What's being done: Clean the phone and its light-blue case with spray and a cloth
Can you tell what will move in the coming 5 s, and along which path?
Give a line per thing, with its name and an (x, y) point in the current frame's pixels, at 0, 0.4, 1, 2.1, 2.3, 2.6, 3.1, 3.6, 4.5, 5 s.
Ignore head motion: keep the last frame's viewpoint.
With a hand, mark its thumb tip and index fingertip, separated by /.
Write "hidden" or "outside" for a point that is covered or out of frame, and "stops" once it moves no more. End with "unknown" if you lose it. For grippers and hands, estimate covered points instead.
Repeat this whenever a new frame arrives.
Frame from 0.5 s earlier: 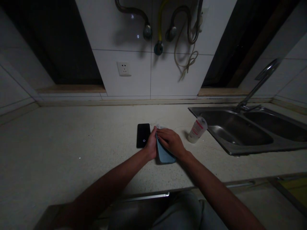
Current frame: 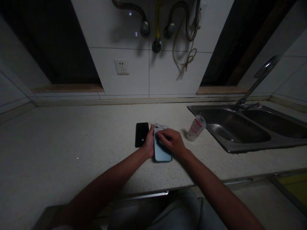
light-blue phone case: (162, 145) (163, 145) (157, 139) (155, 136) (154, 136) (157, 138) (167, 147) stops
small white wipe: (160, 128) (159, 126) (155, 132) (158, 143) (159, 142) (163, 137) hidden hidden (170, 132) (166, 138)
left hand: (154, 125)/(165, 130) (155, 125)/(165, 131) (149, 124)/(162, 126) (146, 124)/(160, 123) (145, 123)/(159, 122) (148, 123)/(161, 126) (159, 128)/(170, 136) stops
right hand: (159, 136)/(156, 135) (160, 132)/(157, 131) (157, 143)/(152, 143) (158, 156)/(157, 153) (160, 151)/(161, 153) (164, 139)/(164, 140) (168, 131)/(167, 132) (162, 136)/(160, 137) (169, 130)/(167, 130) (161, 138)/(159, 138)

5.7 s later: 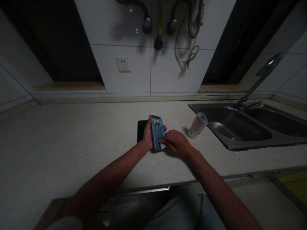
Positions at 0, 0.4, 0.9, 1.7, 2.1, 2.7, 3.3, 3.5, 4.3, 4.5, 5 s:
light-blue phone case: (158, 134) (164, 135) (167, 142) (169, 150) (158, 135) (160, 138) (167, 150) (168, 149) (167, 151) (164, 142) (164, 143)
small white wipe: (163, 145) (169, 136) (177, 125) (161, 130) (159, 150) (167, 139) (173, 131) (171, 132) (162, 139) (159, 141) (165, 140)
left hand: (150, 117)/(161, 124) (165, 125)/(164, 126) (166, 134)/(168, 129) (155, 123)/(170, 125) (146, 121)/(160, 123) (148, 119)/(162, 120) (160, 125)/(174, 132) (161, 125)/(172, 132) (158, 124)/(172, 130) (154, 123)/(167, 128) (154, 124)/(169, 129)
right hand: (163, 142)/(162, 144) (172, 127)/(171, 131) (183, 121)/(184, 120) (167, 139)/(158, 135) (167, 149)/(160, 152) (170, 135)/(162, 130) (175, 130)/(169, 125) (172, 131)/(166, 126) (163, 144)/(156, 142) (162, 153)/(155, 153) (172, 154)/(164, 150)

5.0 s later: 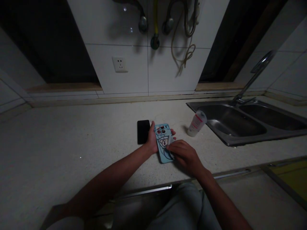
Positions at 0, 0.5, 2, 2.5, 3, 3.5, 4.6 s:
light-blue phone case: (165, 142) (164, 143) (165, 147) (167, 145) (163, 140) (159, 137) (163, 138)
small white wipe: (166, 139) (171, 138) (160, 132) (165, 123) (167, 127) (165, 144) (172, 133)
left hand: (154, 123)/(169, 128) (153, 123)/(169, 127) (158, 124)/(169, 128) (159, 124)/(173, 129) (153, 122)/(166, 123) (148, 120)/(161, 123) (164, 124)/(161, 124)
right hand: (173, 152)/(165, 149) (173, 148)/(167, 145) (164, 134)/(159, 133) (167, 123)/(163, 123) (170, 129)/(167, 129) (168, 144)/(167, 146) (170, 129)/(169, 128)

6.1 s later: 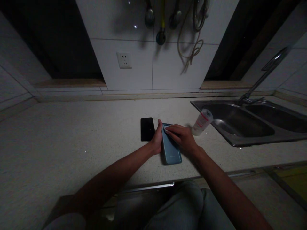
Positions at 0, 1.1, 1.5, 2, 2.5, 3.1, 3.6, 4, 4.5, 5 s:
light-blue phone case: (171, 144) (171, 143) (171, 145) (163, 133) (164, 135) (167, 139) (162, 134) (166, 136) (171, 138) (174, 137)
black smartphone: (147, 129) (147, 129) (147, 129) (147, 129) (147, 129) (147, 129) (147, 129) (147, 129) (147, 129) (153, 136)
small white wipe: (166, 130) (174, 128) (173, 131) (171, 135) (169, 140) (168, 141) (167, 142) (176, 126) (177, 129) hidden
left hand: (160, 119)/(173, 130) (163, 118)/(173, 129) (162, 118)/(172, 131) (152, 115)/(166, 122) (154, 116)/(168, 123) (157, 116)/(165, 124) (153, 117)/(166, 122) (155, 117)/(168, 121) (159, 115)/(166, 121) (160, 122)/(159, 111)
right hand: (168, 133)/(164, 131) (176, 127)/(176, 129) (166, 134)/(163, 134) (166, 149)/(165, 151) (172, 139)/(172, 140) (159, 123)/(158, 124) (166, 146)/(168, 148) (177, 124)/(180, 125) (174, 122)/(176, 124) (177, 128)/(178, 129)

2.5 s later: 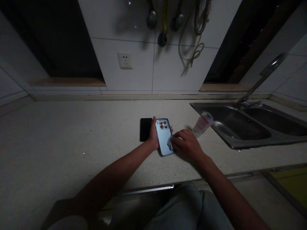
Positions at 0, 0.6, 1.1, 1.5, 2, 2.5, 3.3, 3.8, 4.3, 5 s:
light-blue phone case: (165, 137) (167, 140) (162, 135) (166, 137) (171, 140) (176, 149) stops
black smartphone: (145, 129) (145, 129) (145, 129) (145, 129) (145, 129) (154, 138) (149, 129) (162, 130) (171, 136) (160, 126)
small white wipe: (170, 142) (169, 143) (168, 145) (176, 129) (177, 131) hidden hidden (175, 124) (175, 121) (161, 135)
left hand: (154, 117)/(168, 125) (158, 117)/(166, 126) (154, 118)/(167, 124) (156, 118)/(168, 123) (159, 117)/(167, 123) (161, 123)/(159, 113) (154, 132)/(149, 125) (167, 128)/(168, 125) (161, 122)/(177, 127) (148, 118)/(165, 120)
right hand: (172, 141)/(172, 143) (159, 124)/(158, 126) (167, 148)/(169, 151) (178, 126)/(181, 127) (175, 124)/(176, 126) (177, 130)/(178, 131) (174, 129)/(173, 129) (177, 120)/(175, 122) (176, 123)/(172, 120) (165, 140)/(160, 138)

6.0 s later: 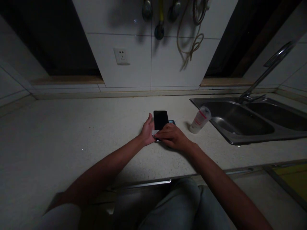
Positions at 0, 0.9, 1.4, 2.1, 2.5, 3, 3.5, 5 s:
small white wipe: (155, 134) (166, 119) (161, 126) (162, 122) (162, 124) (165, 113) (155, 131) (165, 123)
left hand: (150, 114)/(166, 117) (156, 117)/(169, 121) (155, 116)/(168, 121) (155, 117)/(167, 121) (154, 116)/(167, 120) (157, 117)/(168, 117) (148, 115)/(165, 116) (150, 116)/(164, 117)
right hand: (159, 139)/(153, 138) (171, 127)/(163, 122) (167, 132)/(161, 129) (170, 131)/(161, 125) (169, 134)/(160, 128) (166, 125)/(161, 115) (163, 140)/(154, 137) (174, 130)/(163, 126)

